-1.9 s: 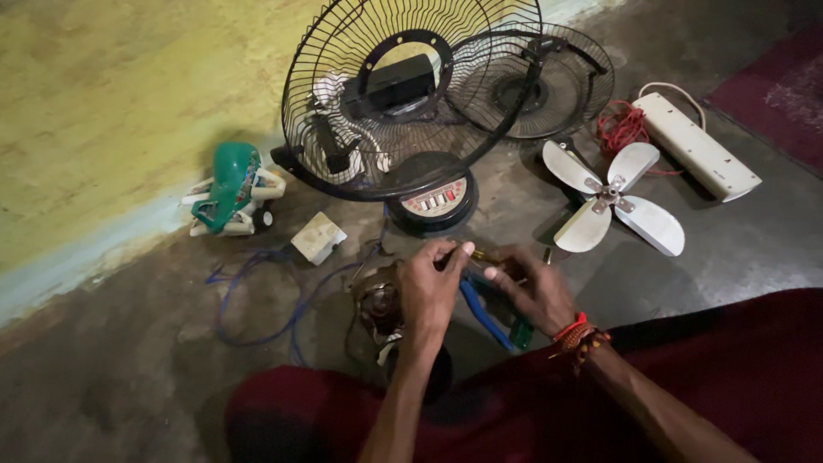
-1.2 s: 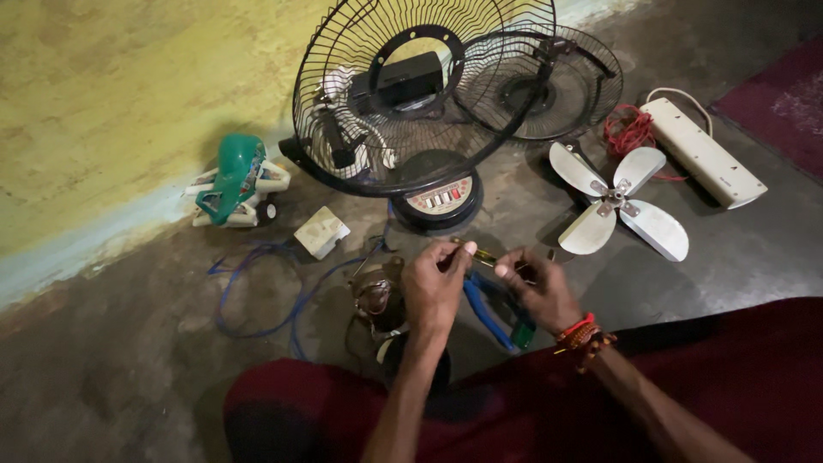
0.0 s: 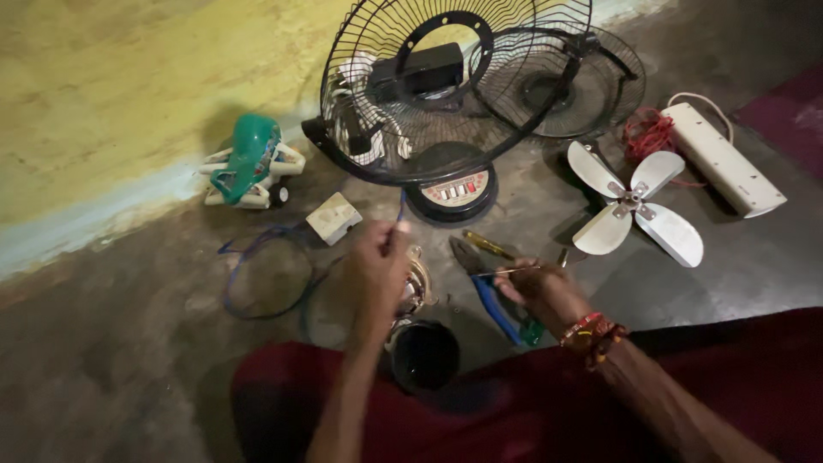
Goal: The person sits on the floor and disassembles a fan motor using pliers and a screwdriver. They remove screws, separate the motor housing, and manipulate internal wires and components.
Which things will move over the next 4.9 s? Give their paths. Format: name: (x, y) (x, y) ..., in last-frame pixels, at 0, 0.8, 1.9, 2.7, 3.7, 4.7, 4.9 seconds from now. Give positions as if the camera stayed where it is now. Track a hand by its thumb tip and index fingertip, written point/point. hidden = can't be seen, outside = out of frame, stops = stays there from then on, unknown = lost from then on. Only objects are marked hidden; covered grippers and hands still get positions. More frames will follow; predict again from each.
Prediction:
round metal fan motor with wires: (411, 288) (411, 288) (402, 299) (413, 305) (406, 303) (354, 315) (357, 317)
long thin metal bolt: (498, 273) (454, 261) (455, 262) (460, 261) (448, 252) (393, 264) (387, 263)
left hand: (403, 226)/(400, 233) (385, 236)/(392, 229) (390, 259)/(396, 261) (412, 264)/(418, 259) (383, 259)/(392, 273) (348, 268)/(372, 259) (351, 271)/(374, 263)
right hand: (521, 270)/(512, 263) (471, 254)/(462, 253) (458, 259)/(454, 257) (463, 253)/(463, 235) (449, 248)/(459, 234) (393, 257)/(403, 233) (392, 253)/(403, 226)

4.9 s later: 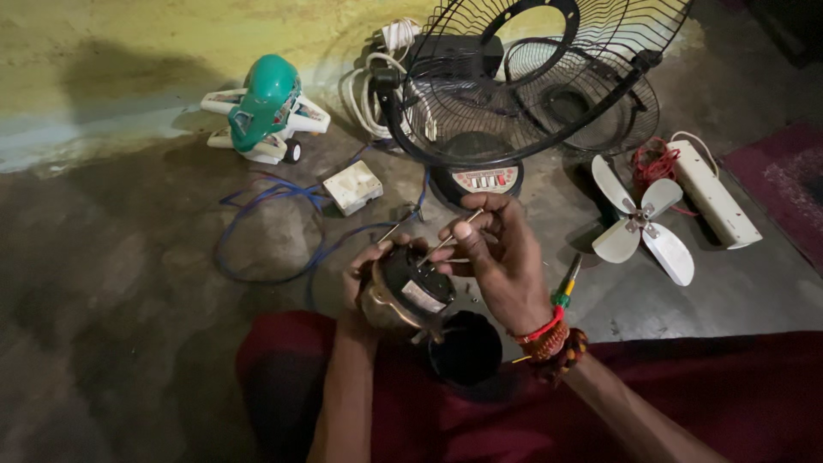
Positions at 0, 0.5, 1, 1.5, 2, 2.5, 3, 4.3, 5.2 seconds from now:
round metal fan motor with wires: (406, 291) (408, 289) (406, 292) (415, 284) (419, 279) (422, 281) (416, 284) (419, 278) (431, 281)
left hand: (381, 244)/(409, 239) (385, 246)/(415, 241) (386, 247)/(412, 243) (392, 238)/(413, 243) (388, 234)/(413, 245) (390, 235)/(421, 247) (389, 241)/(430, 251) (386, 233)/(414, 245) (415, 241)/(428, 245)
right hand: (463, 228)/(468, 203) (456, 236)/(458, 209) (438, 253)/(438, 234) (447, 236)/(442, 214) (449, 231)/(447, 226) (450, 236)/(446, 233) (449, 244)/(447, 231) (444, 243)/(432, 239) (454, 239)/(445, 247)

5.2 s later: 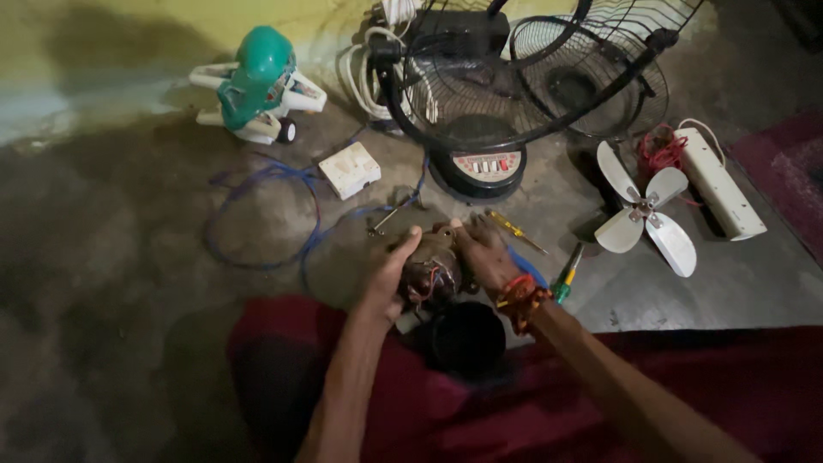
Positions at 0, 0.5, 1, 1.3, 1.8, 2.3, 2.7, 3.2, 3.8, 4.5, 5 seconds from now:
left hand: (417, 228)/(430, 231) (416, 233)/(421, 244) (443, 252)/(439, 237) (442, 250)/(445, 236) (445, 255)/(437, 234) (442, 256)/(435, 233) (441, 254)/(431, 239) (432, 243)/(423, 218) (433, 228)/(413, 224) (392, 205)/(384, 201) (401, 182)/(404, 181)
right hand: (457, 226)/(447, 234) (437, 274)/(454, 235) (453, 259)/(438, 248) (452, 266)/(442, 249) (456, 265)/(446, 244) (455, 265)/(443, 246) (454, 266)/(443, 243) (443, 253)/(457, 217) (454, 261)/(442, 241) (448, 253)/(453, 242) (450, 254)/(459, 244)

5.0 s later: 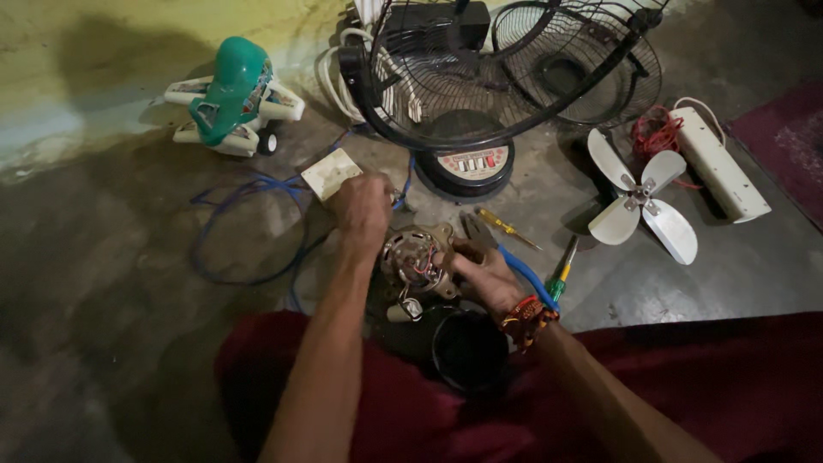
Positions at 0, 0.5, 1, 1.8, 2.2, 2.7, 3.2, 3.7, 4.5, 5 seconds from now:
round metal fan motor with wires: (417, 258) (416, 259) (422, 256) (408, 264) (409, 268) (405, 267) (405, 274) (408, 277) (425, 245) (423, 245)
small flat metal clip: hidden hidden (395, 229) (391, 236) (387, 248) (383, 249) (385, 251) (388, 241) (414, 206) (415, 209)
left hand: (388, 185)/(391, 184) (380, 189)/(381, 182) (384, 221)/(383, 204) (378, 243)/(375, 228) (375, 254)/(377, 239) (370, 258)/(370, 238) (364, 258)/(368, 239) (370, 238)/(372, 222) (401, 201)/(401, 185) (405, 201)/(401, 189)
right hand: (437, 258)/(450, 245) (441, 255)/(445, 248) (448, 249)/(449, 239) (428, 271)/(440, 240) (431, 268)/(442, 235) (426, 269)/(442, 236) (415, 248)/(426, 245) (417, 248)/(430, 247) (445, 207)/(450, 226) (444, 213)/(455, 230)

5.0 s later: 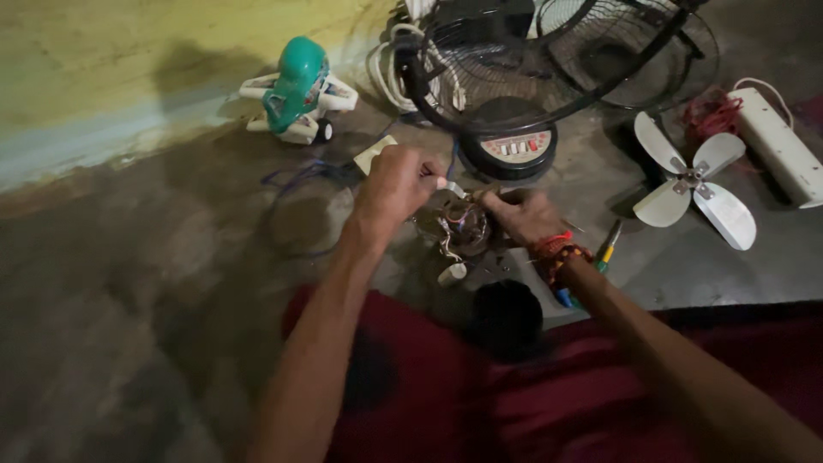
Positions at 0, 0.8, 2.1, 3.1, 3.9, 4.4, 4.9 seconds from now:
round metal fan motor with wires: (464, 226) (462, 229) (457, 230) (448, 221) (445, 219) (439, 228) (458, 230)
small flat metal clip: (455, 189) (456, 191) (447, 188) (436, 189) (434, 186) (429, 194) hidden
left hand: (445, 181)/(442, 170) (438, 175)/(426, 168) (413, 157)/(399, 165) (542, 170)/(541, 170) (499, 161)/(500, 162) (488, 165)/(488, 168) (499, 165)/(490, 159)
right hand: (484, 195)/(497, 212) (481, 194)/(489, 216) (477, 196)/(496, 215) (488, 209)/(492, 205) (483, 216)/(505, 210) (479, 223)/(502, 219) (476, 207)/(498, 210)

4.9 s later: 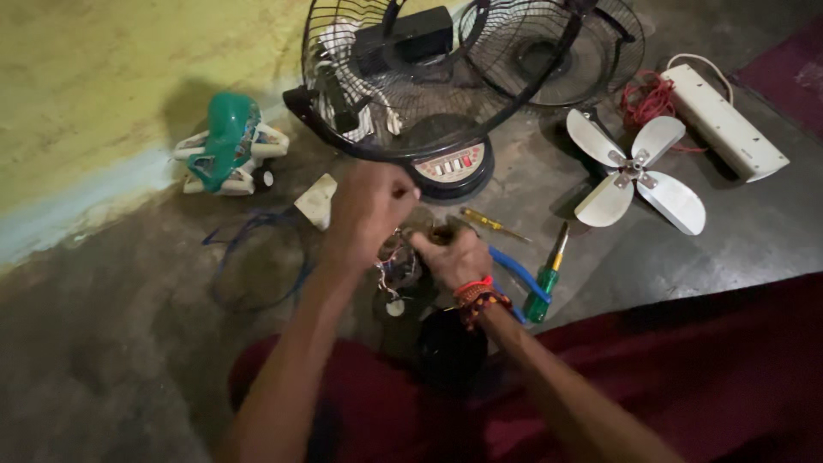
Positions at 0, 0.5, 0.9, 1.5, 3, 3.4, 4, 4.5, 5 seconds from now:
left hand: (417, 194)/(410, 189) (388, 237)/(385, 227) (380, 236)/(379, 229) (385, 239)/(380, 231) (385, 237)/(389, 214) (384, 234)/(385, 188) (386, 235)/(380, 181) stops
right hand: (411, 236)/(441, 232) (409, 234)/(436, 234) (406, 229)/(432, 237) (402, 228)/(429, 245) (406, 228)/(430, 237) (406, 228)/(429, 245) (404, 230)/(428, 247) (406, 228)/(439, 247) (405, 229)/(435, 244)

